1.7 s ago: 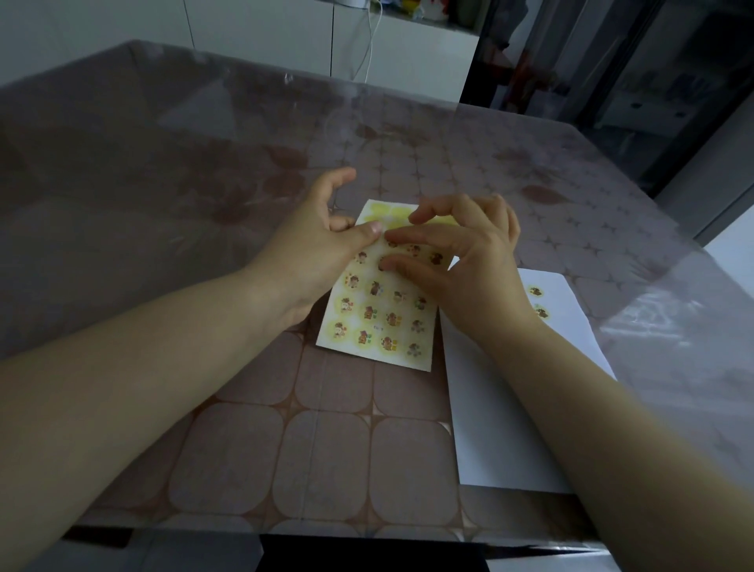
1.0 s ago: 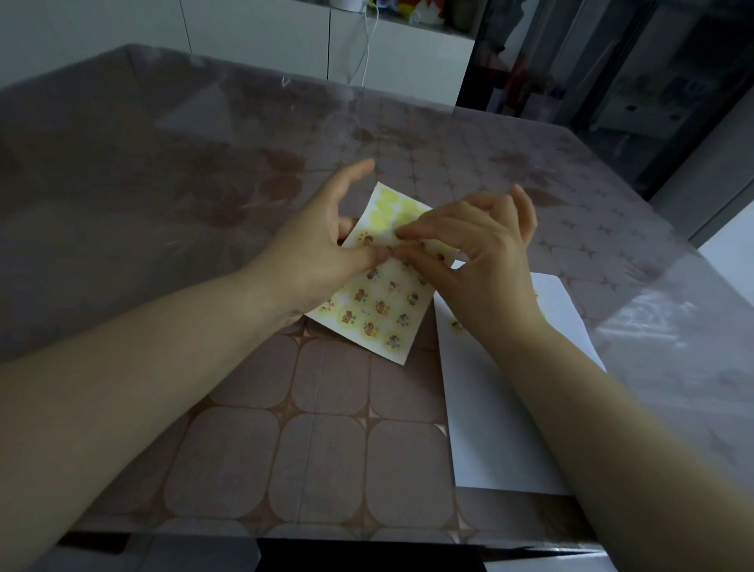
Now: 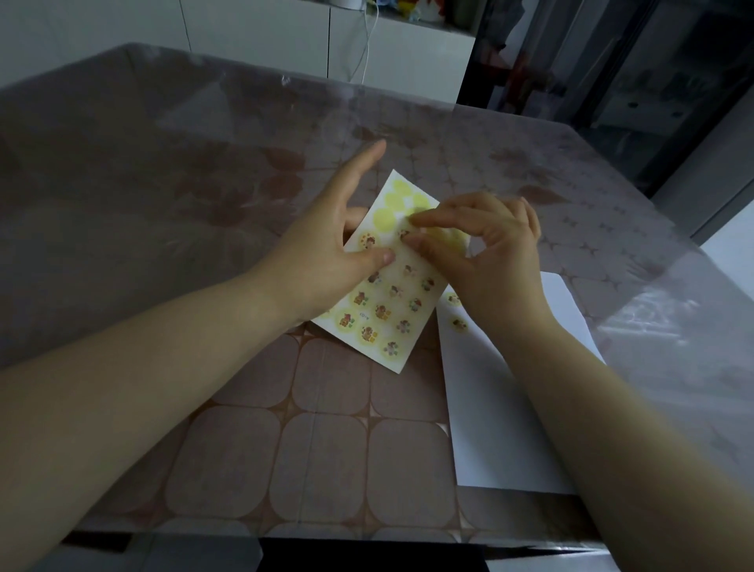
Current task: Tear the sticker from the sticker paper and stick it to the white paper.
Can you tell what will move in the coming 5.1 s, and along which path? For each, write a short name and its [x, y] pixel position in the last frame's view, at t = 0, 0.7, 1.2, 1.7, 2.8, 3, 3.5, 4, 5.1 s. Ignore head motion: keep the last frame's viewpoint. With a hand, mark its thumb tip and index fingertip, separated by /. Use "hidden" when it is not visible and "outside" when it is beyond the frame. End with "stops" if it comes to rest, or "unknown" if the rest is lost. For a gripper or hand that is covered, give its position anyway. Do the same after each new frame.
yellow sticker sheet: [389, 271] [385, 265] [386, 260] [386, 271] [383, 281] [387, 284] [390, 291] [394, 289] [391, 270]
round cartoon sticker: [405, 235] [400, 233] [396, 232] [396, 236] [421, 216] [486, 280] [490, 324] [490, 325] hidden
round cartoon sticker: hidden hidden hidden hidden [432, 263] [429, 262] [431, 267] [434, 266] [432, 243]
left hand: [395, 257]/[384, 144] [397, 216]/[378, 124] [392, 210]/[376, 134] [393, 214]/[381, 131] [381, 222]/[374, 159] [374, 230]/[367, 160] [375, 241]/[368, 174] [379, 238]/[374, 169] [398, 239]/[421, 196]
right hand: [410, 229]/[411, 216] [403, 223]/[405, 221] [399, 226]/[407, 219] [401, 223]/[402, 219] [420, 219]/[429, 205] [479, 272]/[480, 267] [475, 318]/[485, 316] [478, 320]/[513, 295] [408, 254]/[415, 225]

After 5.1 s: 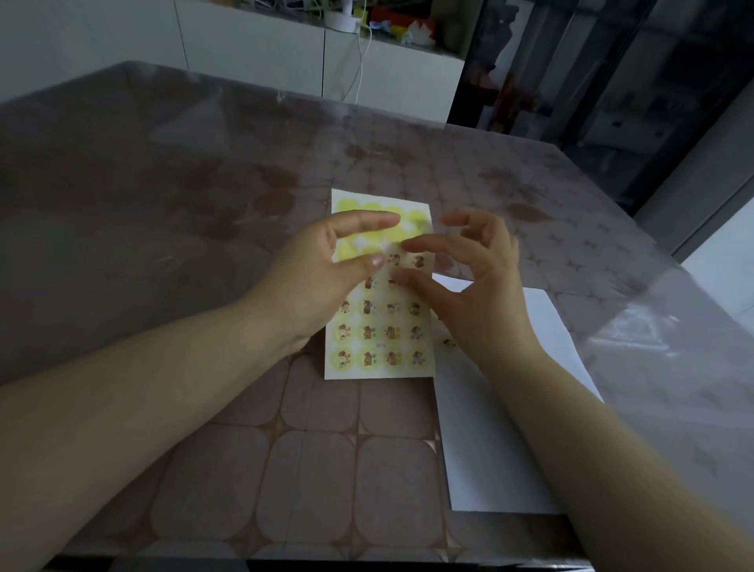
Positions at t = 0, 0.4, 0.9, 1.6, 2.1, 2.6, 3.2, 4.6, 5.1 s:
round cartoon sticker: [395, 259] [399, 261] [400, 257] [400, 260] [514, 347] [503, 345] hidden hidden hidden
round cartoon sticker: [419, 261] hidden hidden hidden [419, 266] [421, 269] [413, 257] [406, 251] [401, 257]
round cartoon sticker: hidden hidden hidden hidden [393, 289] [394, 292] [387, 283] [383, 280] [379, 280]
left hand: [387, 257]/[409, 216] [394, 249]/[415, 222] [396, 243]/[413, 211] [385, 244]/[399, 216] [391, 253]/[402, 209] [393, 257]/[404, 208] [383, 239]/[393, 190] [405, 252]/[393, 191] [401, 256]/[389, 201]
right hand: [397, 271]/[403, 243] [397, 258]/[404, 228] [395, 255]/[407, 237] [398, 260]/[400, 253] [500, 337]/[505, 339] [491, 342]/[515, 320] [412, 264]/[417, 242] [405, 262]/[410, 247] [405, 267]/[397, 252]

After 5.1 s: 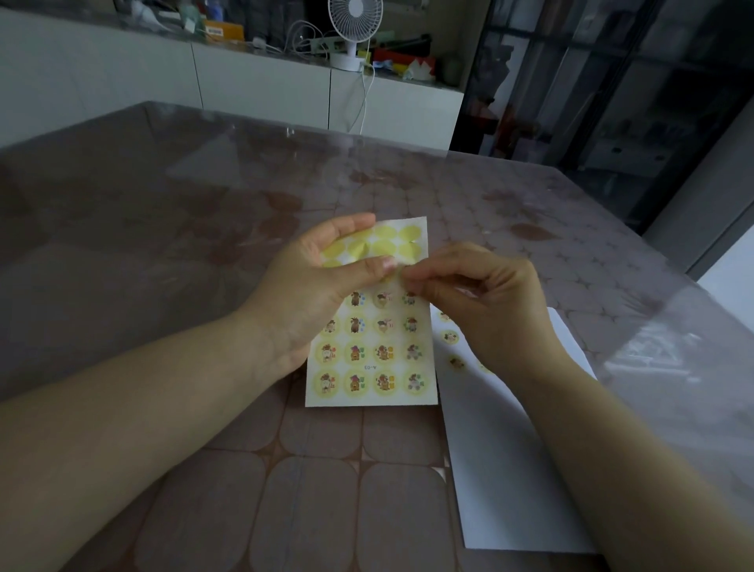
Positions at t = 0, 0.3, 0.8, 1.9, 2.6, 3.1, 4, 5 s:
yellow sticker sheet: [371, 311] [366, 305] [373, 291] [372, 300] [377, 309] [383, 327] [389, 329] [401, 301]
round cartoon sticker: [404, 274] [398, 260] [412, 244] [431, 254] [551, 320] [570, 374] [553, 377] hidden
round cartoon sticker: hidden hidden hidden hidden hidden hidden [354, 313] [378, 283]
round cartoon sticker: [357, 300] [351, 291] hidden hidden [366, 294] [375, 313] [380, 316] hidden
round cartoon sticker: [382, 298] [376, 290] hidden hidden [390, 293] [399, 319] [404, 321] hidden
left hand: [403, 272]/[391, 219] [394, 260]/[375, 207] [402, 268]/[380, 174] [406, 282]/[394, 201] [383, 269]/[399, 215] [390, 287]/[394, 198] [386, 285]/[401, 190] [376, 279]/[356, 171]
right hand: [408, 285]/[400, 269] [409, 287]/[405, 258] [405, 265]/[411, 236] [427, 259]/[422, 250] [519, 315]/[512, 293] [542, 367]/[544, 364] [535, 364]/[560, 336] [374, 280]/[378, 261]

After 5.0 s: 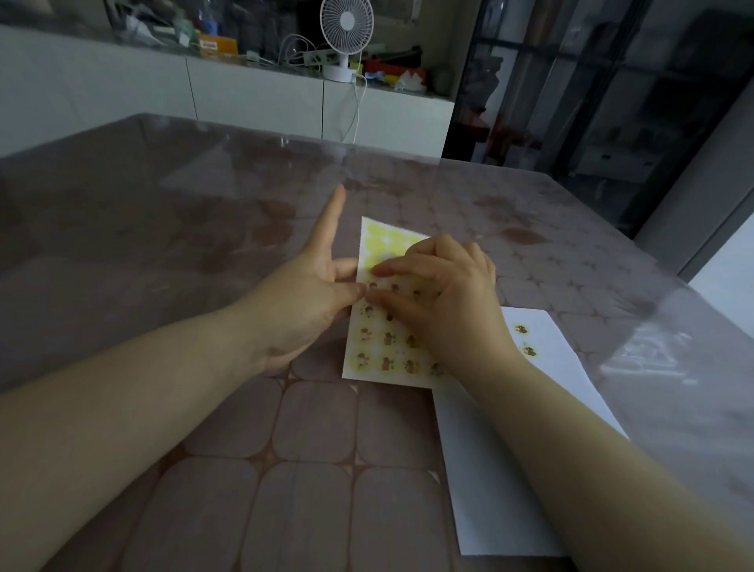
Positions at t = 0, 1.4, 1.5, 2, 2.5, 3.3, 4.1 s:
yellow sticker sheet: [395, 304] [393, 310] [393, 305] [394, 305] [396, 310] [384, 286] [386, 288]
round cartoon sticker: [371, 287] [378, 276] [378, 277] [378, 274] [374, 282] [466, 387] [447, 354]
left hand: [369, 283]/[348, 177] [374, 272]/[385, 263] [377, 270]/[379, 230] [379, 262]/[392, 200] [366, 264]/[389, 259] [346, 250]/[352, 215] [349, 250]/[355, 213]
right hand: [367, 284]/[371, 265] [372, 273]/[375, 259] [374, 272]/[376, 261] [375, 271]/[378, 260] [370, 277]/[371, 271] [448, 381]/[454, 378] [444, 381]/[462, 350]

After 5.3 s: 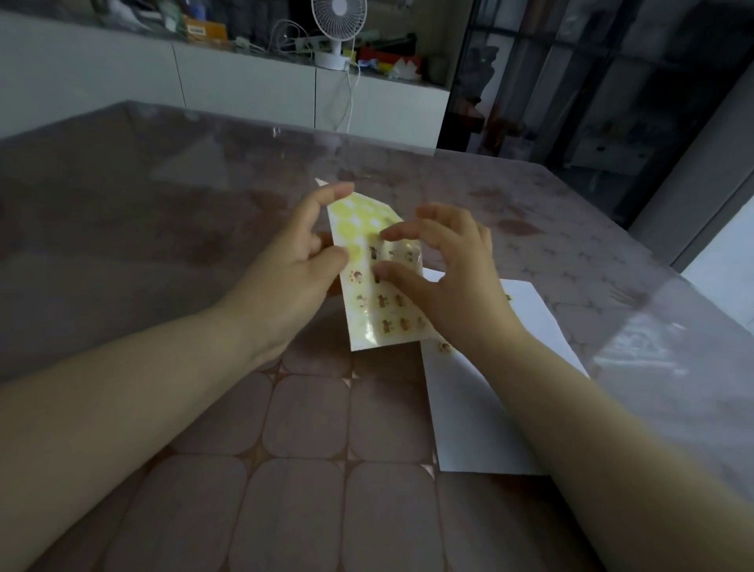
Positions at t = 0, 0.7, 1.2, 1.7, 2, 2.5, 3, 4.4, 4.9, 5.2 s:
yellow sticker sheet: [379, 269] [379, 276] [380, 276] [381, 275] [380, 268] [377, 269] [381, 294] [386, 279] [381, 276] [390, 271]
round cartoon sticker: [375, 251] [377, 255] [376, 255] [373, 258] [373, 251] [371, 255] [373, 262] [383, 266] [378, 255] [392, 254]
left hand: [349, 247]/[367, 183] [369, 241]/[385, 175] [368, 241]/[380, 166] [366, 239]/[376, 172] [365, 235]/[370, 164] [362, 236]/[355, 179] [369, 265]/[363, 188] [380, 266]/[395, 236] [369, 243]/[386, 223] [371, 239]/[389, 211]
right hand: [372, 263]/[378, 233] [371, 253]/[376, 238] [371, 254]/[379, 227] [374, 255]/[372, 245] [373, 252]/[375, 238] [363, 261]/[371, 242] [368, 258]/[370, 253] [384, 257]/[397, 240] [379, 253]/[384, 253] [412, 236]/[415, 240]

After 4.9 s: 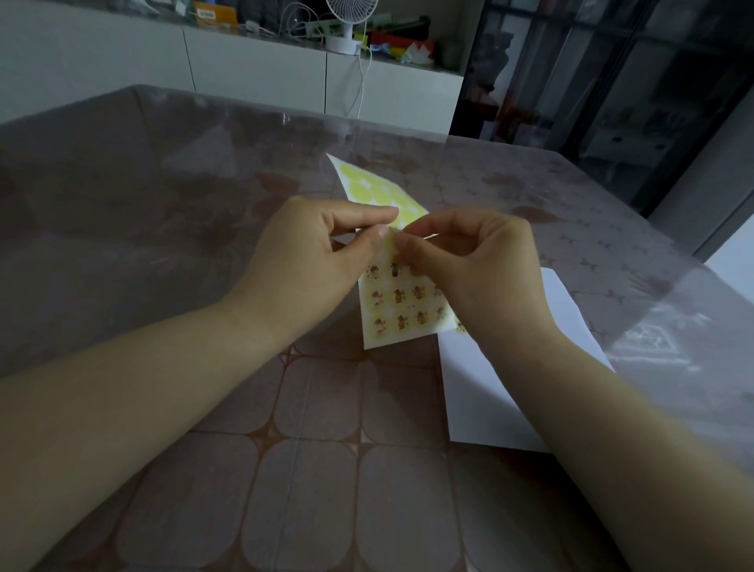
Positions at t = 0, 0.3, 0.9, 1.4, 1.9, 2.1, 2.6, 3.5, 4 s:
yellow sticker sheet: [396, 257] [406, 251] [392, 247] [378, 249] [382, 287] [387, 289] [392, 287] [392, 269] [393, 272]
round cartoon sticker: [394, 235] [408, 233] [398, 232] [413, 235] [498, 330] [488, 330] [487, 331] hidden hidden
round cartoon sticker: hidden hidden hidden hidden [398, 272] [402, 273] [408, 277] [409, 258] [408, 253]
left hand: [384, 222]/[402, 201] [387, 218]/[405, 188] [390, 216]/[404, 196] [378, 215]/[380, 204] [372, 246]/[376, 188] [373, 251]/[375, 184] [381, 256]/[377, 175] [401, 247]/[393, 167] [407, 249]/[407, 160]
right hand: [395, 232]/[400, 232] [430, 214]/[434, 218] [400, 226]/[406, 241] [418, 221]/[415, 240] [487, 328]/[497, 335] [474, 321]/[486, 333] [469, 314]/[498, 299] [401, 263]/[409, 227] [396, 258]/[406, 235]

